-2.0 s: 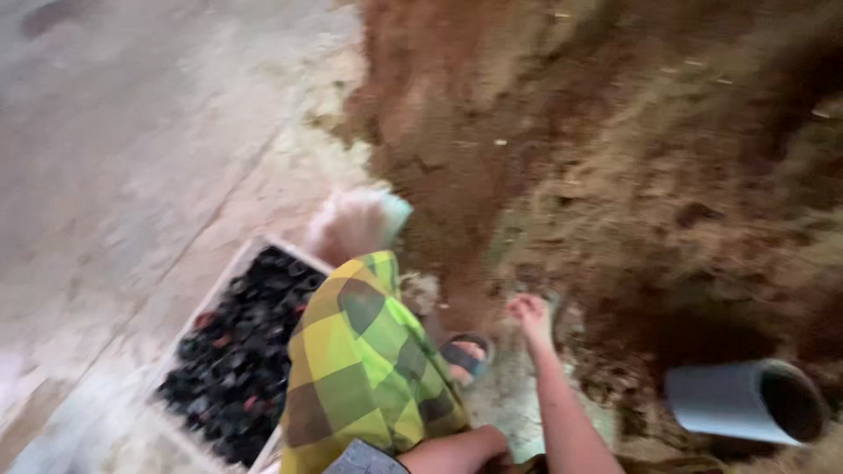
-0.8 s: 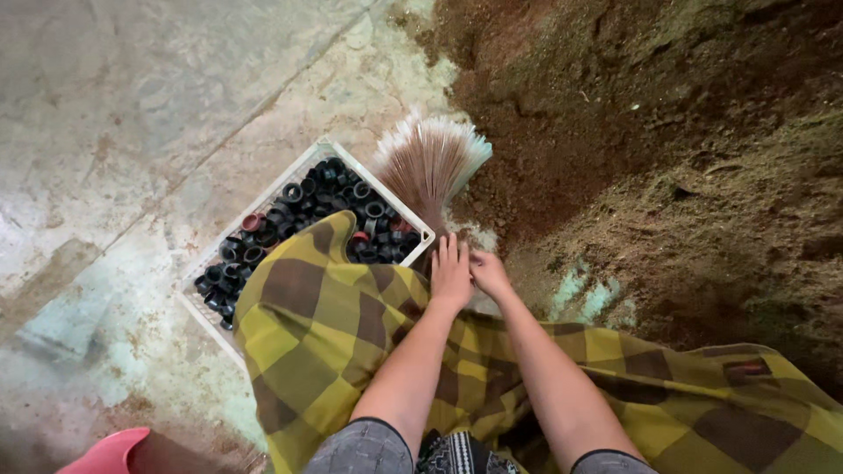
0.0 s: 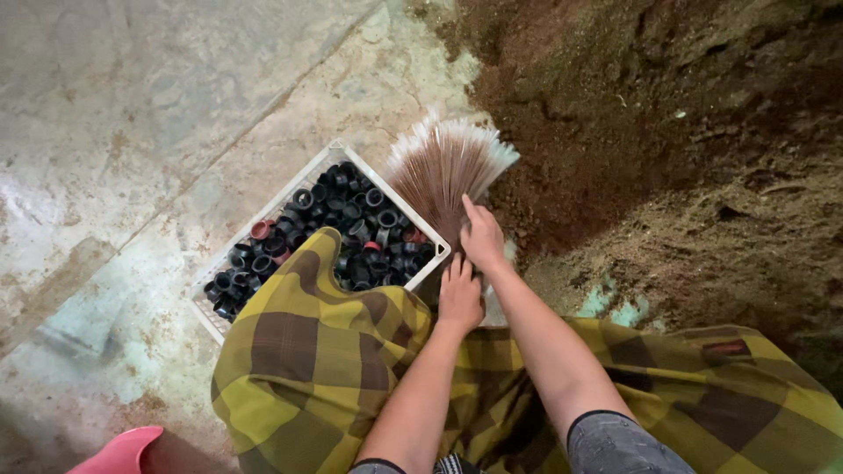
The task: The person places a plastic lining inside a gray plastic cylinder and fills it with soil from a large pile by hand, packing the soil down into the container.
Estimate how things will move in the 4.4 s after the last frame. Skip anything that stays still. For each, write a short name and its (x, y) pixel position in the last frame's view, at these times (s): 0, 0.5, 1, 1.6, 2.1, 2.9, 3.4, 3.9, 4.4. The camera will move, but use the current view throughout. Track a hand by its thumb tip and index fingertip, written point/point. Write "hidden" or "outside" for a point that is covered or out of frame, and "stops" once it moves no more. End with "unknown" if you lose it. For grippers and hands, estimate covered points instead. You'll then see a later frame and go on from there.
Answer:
clear plastic bag: hidden hidden (508, 193) (504, 190) (582, 198) (587, 234) (532, 283) (505, 292) (501, 289)
left hand: (482, 302)/(479, 279) (487, 291)/(481, 267) (491, 289)/(482, 264) (490, 290)/(479, 258) (493, 292)/(482, 258) (483, 293)/(486, 268) (491, 278)/(482, 254) (477, 272)/(477, 271) (485, 273)/(476, 269)
right hand: (468, 223)/(465, 194) (480, 221)/(480, 201) (482, 233)/(476, 220) (497, 217)/(492, 202) (526, 195)/(528, 182) (585, 208)/(586, 209) (540, 282)/(537, 276) (493, 263)/(489, 255) (509, 249)/(505, 249)

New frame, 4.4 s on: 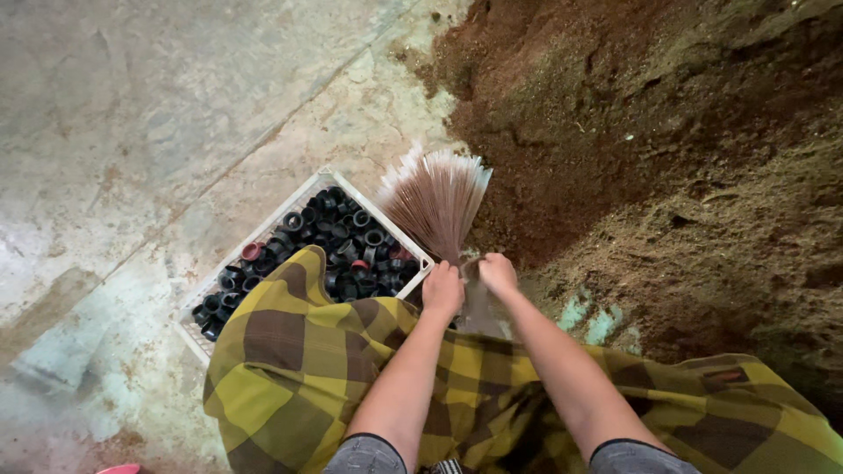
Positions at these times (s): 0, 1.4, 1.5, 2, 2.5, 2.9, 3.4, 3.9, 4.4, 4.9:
clear plastic bag: (479, 300) (476, 280) (479, 287) (554, 323) (602, 368) (623, 403) (618, 392) (628, 386) (640, 388) (670, 412)
left hand: (463, 282)/(455, 278) (438, 228)/(453, 230) (433, 232)/(445, 235) (525, 308)/(511, 302) (635, 415)/(623, 366) (645, 424)/(639, 374) (611, 366)/(617, 370) (619, 380)/(645, 375) (612, 389)/(649, 367) (636, 401)/(668, 377)
right hand: (485, 261)/(482, 262) (516, 345)/(521, 329) (530, 346)/(536, 338) (622, 386)/(632, 365) (648, 365)/(648, 378) (664, 399)/(656, 409) (669, 407)/(663, 418) (650, 432)/(677, 421) (678, 433)/(685, 428) (730, 442)/(726, 439)

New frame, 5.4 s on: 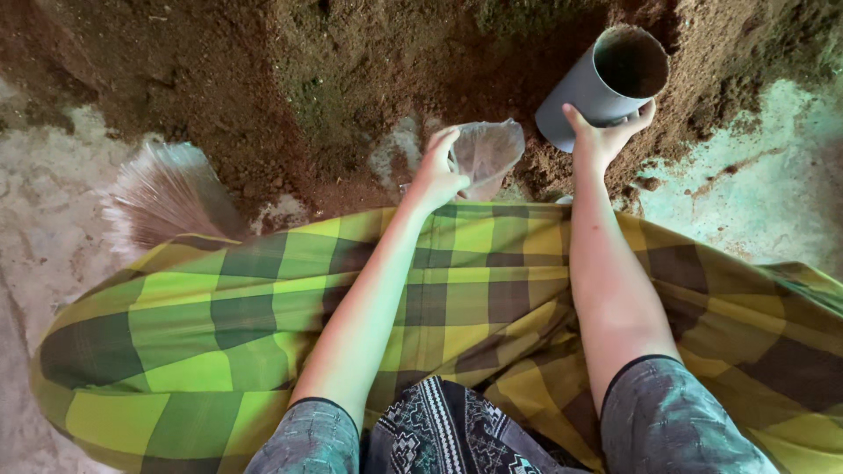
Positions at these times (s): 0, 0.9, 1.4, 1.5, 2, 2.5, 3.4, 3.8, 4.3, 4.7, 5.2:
gray plastic cylinder: (602, 87) (612, 37) (505, 79) (495, 85) (421, 127) (405, 144) (395, 144) stops
clear plastic bag: (486, 157) (468, 171) (457, 192) (449, 195) (431, 214) (425, 228) (429, 230) stops
left hand: (467, 189)/(464, 135) (451, 190)/(446, 136) (436, 190)/(444, 148) (438, 182)/(435, 143) (430, 160)/(407, 160) (411, 178)/(397, 183) (413, 200)/(415, 192) (430, 195)/(434, 195) (427, 195)/(415, 195) (427, 191)/(411, 190) (420, 190)/(410, 192)
right hand: (561, 108)/(651, 98) (576, 55)/(669, 55) (500, 101)/(538, 54) (487, 111)/(527, 61) (440, 151)/(460, 114) (443, 203)/(444, 197) (439, 194)/(444, 195) (437, 190)/(445, 188) (426, 193)/(436, 190) (429, 187)/(438, 187) (443, 195)/(447, 192)

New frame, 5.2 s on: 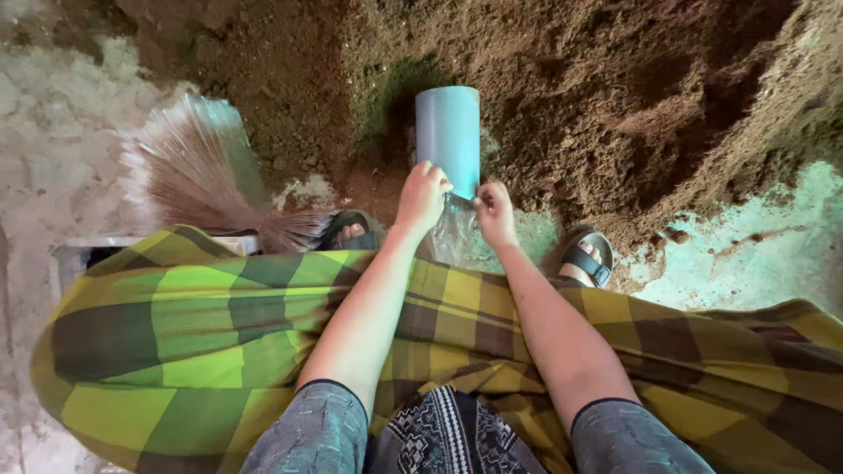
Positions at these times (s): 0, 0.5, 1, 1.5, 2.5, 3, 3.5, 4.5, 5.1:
gray plastic cylinder: (448, 140) (448, 140) (448, 140) (448, 140) (468, 113) (477, 111) (502, 163) (540, 224) (552, 222)
clear plastic bag: (453, 233) (457, 231) (452, 223) (463, 219) (472, 212) (481, 212) (484, 250) (499, 288) (510, 287)
left hand: (453, 187)/(442, 186) (450, 184)/(441, 182) (433, 198)/(428, 189) (442, 186)/(436, 190) (449, 166)/(441, 170) (471, 161)/(442, 162) (498, 215)/(462, 188) (520, 263)/(485, 224) (541, 253)/(513, 219)
right hand: (474, 196)/(479, 194) (441, 188)/(453, 178) (459, 179)/(468, 179) (477, 174)/(485, 174) (489, 155)/(497, 161) (463, 161)/(498, 155) (485, 207)/(505, 191) (536, 230)/(527, 228) (528, 231)/(544, 221)

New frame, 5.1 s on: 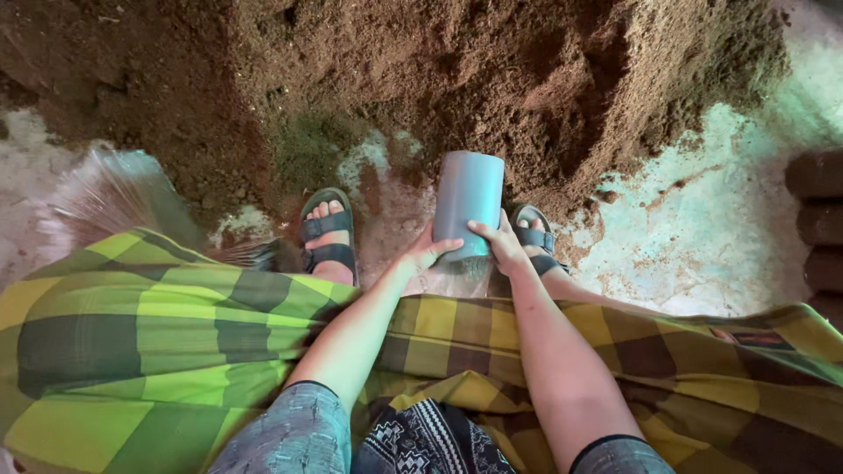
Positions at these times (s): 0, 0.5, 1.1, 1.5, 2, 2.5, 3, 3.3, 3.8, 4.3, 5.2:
gray plastic cylinder: (469, 205) (469, 203) (472, 193) (472, 150) (476, 136) (491, 130) (506, 120) (509, 121) (516, 128) (496, 166) (453, 201)
clear plastic bag: (460, 278) (451, 279) (457, 271) (450, 235) (457, 226) (454, 225) (460, 234) (465, 240) (463, 243) (468, 270) (447, 271)
left hand: (478, 238)/(452, 213) (475, 238)/(451, 217) (476, 241)/(446, 210) (477, 189)/(445, 165) (479, 180)/(448, 157) (480, 188)/(455, 131) (484, 203)/(464, 115) (482, 208)/(463, 126) (498, 216)/(471, 141) (500, 224)/(463, 184) (465, 236)/(429, 230)
right hand: (464, 220)/(480, 209) (470, 243)/(482, 225) (463, 233)/(479, 223) (463, 188)/(475, 183) (469, 179)/(484, 168) (466, 192)/(483, 154) (473, 206)/(512, 131) (480, 211)/(520, 136) (491, 216)/(522, 153) (480, 225)/(502, 196) (450, 231)/(461, 231)

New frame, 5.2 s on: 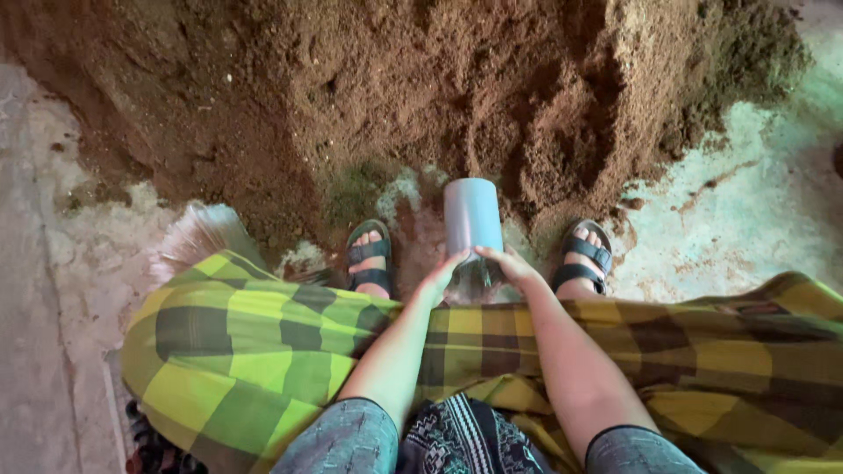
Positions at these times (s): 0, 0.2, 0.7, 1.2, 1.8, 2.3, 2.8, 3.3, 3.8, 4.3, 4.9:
gray plastic cylinder: (473, 217) (474, 205) (462, 172) (468, 148) (470, 137) (465, 135) (467, 129) (459, 132) (460, 129) (460, 123) (467, 122)
clear plastic bag: (474, 282) (474, 274) (462, 241) (462, 222) (461, 214) (456, 215) (459, 211) (449, 216) (455, 228) (453, 215) (461, 213)
left hand: (483, 245)/(455, 247) (481, 232)/(451, 233) (467, 205)/(443, 192) (471, 187)/(447, 169) (473, 168)/(450, 170) (452, 165)/(441, 169) (450, 161)/(445, 169) (441, 170)/(437, 170) (443, 184)/(445, 183) (437, 163)/(439, 167) (452, 171)/(439, 169)
right hand: (473, 245)/(487, 247) (473, 228)/(487, 229) (456, 204)/(478, 195) (461, 184)/(478, 175) (459, 171)/(477, 165) (448, 170)/(478, 164) (442, 163)/(480, 156) (434, 165)/(482, 158) (438, 167)/(492, 145) (431, 160)/(489, 143) (449, 155)/(482, 150)

